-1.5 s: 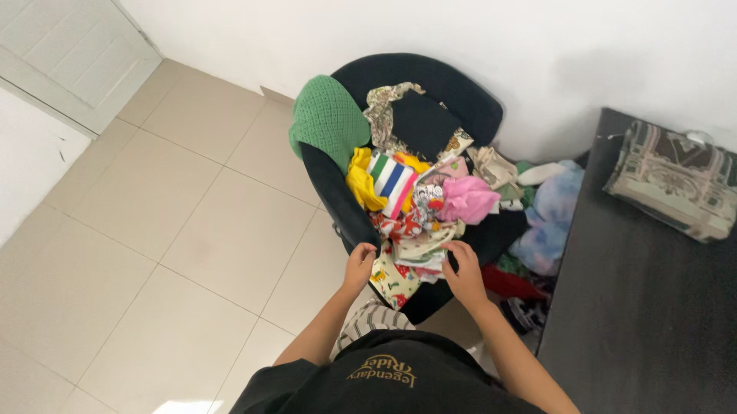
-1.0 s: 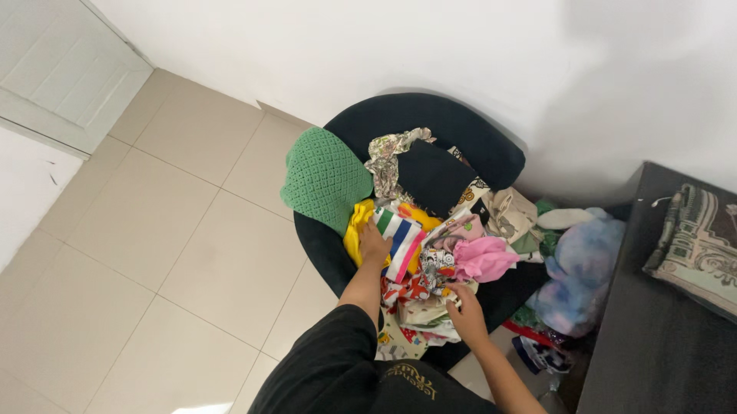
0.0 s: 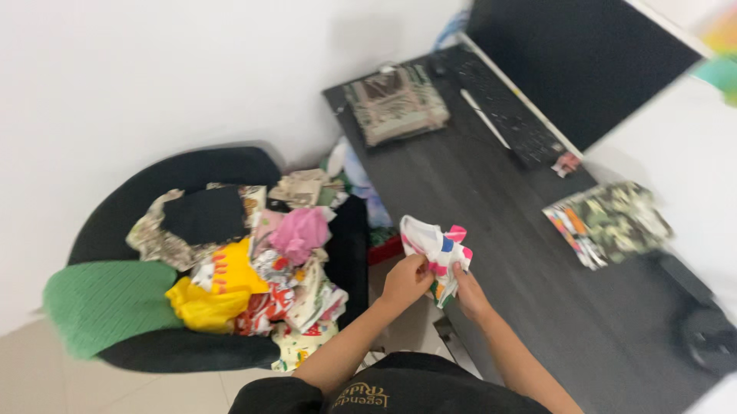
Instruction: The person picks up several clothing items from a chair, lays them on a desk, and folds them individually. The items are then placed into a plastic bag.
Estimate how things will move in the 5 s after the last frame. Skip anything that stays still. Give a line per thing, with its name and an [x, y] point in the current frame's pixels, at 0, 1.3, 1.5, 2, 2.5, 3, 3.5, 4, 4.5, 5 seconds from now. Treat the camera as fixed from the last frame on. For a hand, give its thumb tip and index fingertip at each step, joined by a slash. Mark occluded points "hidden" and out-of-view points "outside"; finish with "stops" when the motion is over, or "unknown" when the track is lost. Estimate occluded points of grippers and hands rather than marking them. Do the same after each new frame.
multicolor striped tank top: [438, 255] [512, 315] [544, 291] [557, 301] [608, 259] [605, 245] [585, 205] [550, 191] [583, 185] [536, 246]
white shorts with logo: hidden [569, 303] [578, 313] [643, 264] stops
left hand: [435, 271]/[426, 267] [519, 291]/[512, 289] [543, 288]/[558, 280] [515, 284]/[519, 280] [574, 211]/[569, 216] [581, 251]/[641, 228] [569, 191]/[566, 183] [562, 192]/[565, 187] [556, 155]/[561, 153] [465, 232]/[470, 227]
right hand: [457, 263]/[443, 259] [521, 324]/[545, 315] [559, 321]/[560, 323] [503, 312]/[529, 293] [638, 315]/[635, 309] [583, 255]/[587, 247] [610, 273]/[620, 270] [539, 222]/[567, 195] [608, 260]/[612, 253] [517, 319]/[522, 310]

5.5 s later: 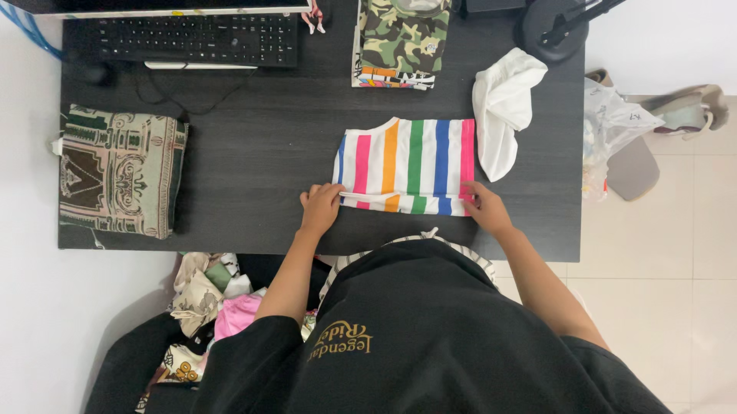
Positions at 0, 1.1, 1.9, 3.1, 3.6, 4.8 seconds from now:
multicolor striped tank top: [405, 166] [405, 164] [399, 165] [403, 203] stops
white shorts with logo: [504, 109] [504, 109] [504, 109] [501, 151] [519, 178] [465, 177]
left hand: [339, 197]/[344, 192] [403, 185]/[402, 157] [345, 130]/[351, 127] [439, 164]/[434, 137] [467, 164]/[477, 140] [483, 181]/[478, 163]
right hand: [464, 202]/[464, 183] [415, 195]/[415, 167] [456, 159]/[450, 152] [518, 155]/[507, 146] [595, 152]/[597, 134] [461, 174]/[454, 153]

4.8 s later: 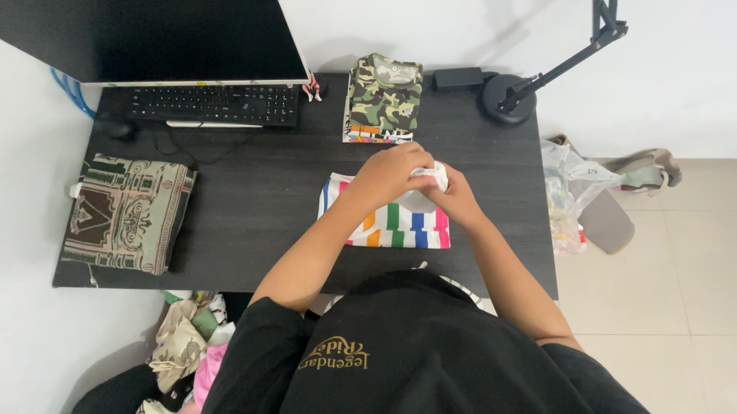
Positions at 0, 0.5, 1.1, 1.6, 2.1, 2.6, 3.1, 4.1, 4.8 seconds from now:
multicolor striped tank top: [383, 223] [383, 223] [383, 223] [392, 170] [416, 190] [402, 191] [406, 189] [414, 209] [420, 208]
white shorts with logo: [424, 186] [387, 189] [391, 205] [406, 206] [420, 200] hidden hidden hidden hidden
left hand: [434, 182]/[430, 170] [334, 162]/[327, 148] [389, 223]/[394, 206] [410, 221]/[401, 190] [394, 189]/[414, 190] [411, 210]/[414, 195] [392, 193]/[409, 183] [356, 193]/[359, 187] [396, 212]/[379, 195]
right hand: [424, 187]/[419, 172] [441, 196]/[435, 189] [395, 229]/[396, 203] [442, 206]/[453, 197] [437, 201]/[457, 162] [411, 228]/[407, 206] [380, 225]/[378, 196] [436, 211]/[441, 202] [438, 224]/[457, 209]

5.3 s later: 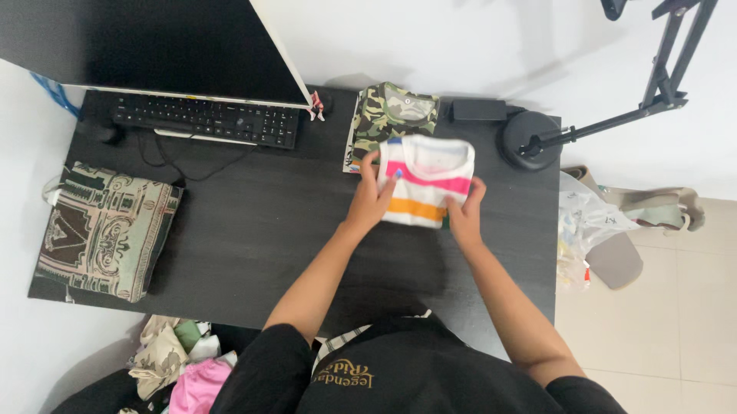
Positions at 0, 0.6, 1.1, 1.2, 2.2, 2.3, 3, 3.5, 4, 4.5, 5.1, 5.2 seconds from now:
multicolor striped tank top: [424, 181] [397, 117] [400, 126] [400, 126] [400, 126] [400, 126] [400, 126] [400, 126] [400, 126] hidden hidden hidden
left hand: [393, 180]/[375, 153] [363, 103]/[355, 79] [380, 116]/[372, 85] [396, 125]/[395, 94] [384, 290]/[379, 261] [393, 312]/[391, 283] [433, 359]/[416, 345] outside outside outside outside outside
right hand: [450, 198]/[467, 178] [428, 121]/[449, 98] [420, 128]/[441, 97] [400, 129]/[409, 99] [411, 291]/[412, 261] [417, 312]/[414, 282] [464, 336]/[444, 314] [377, 400]/[353, 394] outside [294, 413]/outside [250, 401]/[241, 392] outside

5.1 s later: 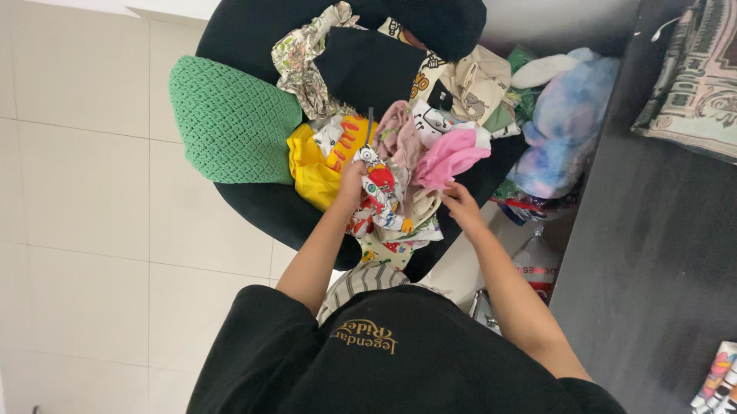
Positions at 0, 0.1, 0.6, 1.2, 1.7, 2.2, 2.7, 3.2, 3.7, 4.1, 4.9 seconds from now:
dusty pink cartoon-print shirt: [397, 140] [398, 147] [373, 115] [373, 115] [373, 115] [373, 115] [373, 115] [374, 111] [409, 174] [462, 297] outside
white garment with red and yellow cartoons: [382, 193] [381, 193] [412, 191] [417, 229] [441, 199] [450, 173] [438, 99] [442, 123] stops
bright pink ruffled garment: [450, 156] [450, 156] [450, 156] [431, 131] [392, 128] [338, 128] [319, 115] [353, 145] stops
left hand: [365, 165]/[370, 160] [363, 162]/[373, 154] [410, 165]/[407, 156] [415, 178]/[421, 161] [362, 117]/[347, 119] [260, 106]/[256, 100] [295, 130]/[294, 110] [406, 147]/[389, 125] [414, 202]/[423, 183] [497, 319]/[509, 267] outside
right hand: [444, 198]/[447, 184] [428, 199]/[431, 177] [416, 192]/[414, 180] [423, 219]/[425, 210] [465, 202]/[451, 194] [453, 183]/[464, 157] [461, 120]/[471, 99] [442, 189]/[439, 181] [432, 207]/[430, 185] [518, 273]/[493, 253] outside

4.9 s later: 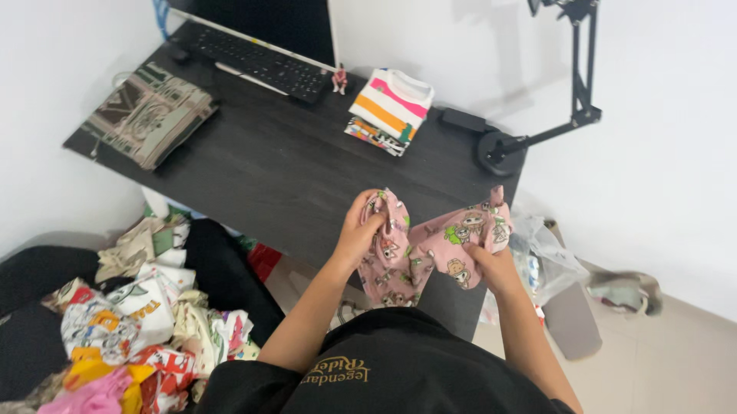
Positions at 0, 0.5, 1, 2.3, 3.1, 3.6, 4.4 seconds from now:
dusty pink cartoon-print shirt: [463, 239] [474, 207] [394, 139] [383, 161] [389, 169] [386, 182] [406, 116]
dusty pink cartoon-print shorts: [387, 236] [386, 161] [289, 111] [282, 103] stops
left hand: [382, 215]/[385, 196] [380, 148]/[380, 126] [305, 102]/[299, 80] [334, 159]/[340, 153] [306, 188]/[314, 185] [304, 165]/[311, 158] [301, 71]/[300, 66]
right hand: [467, 246]/[469, 221] [502, 214]/[506, 199] [448, 142]/[431, 129] [444, 218]/[452, 210] [453, 260]/[456, 243] [464, 249]/[471, 236] [531, 190]/[530, 184]

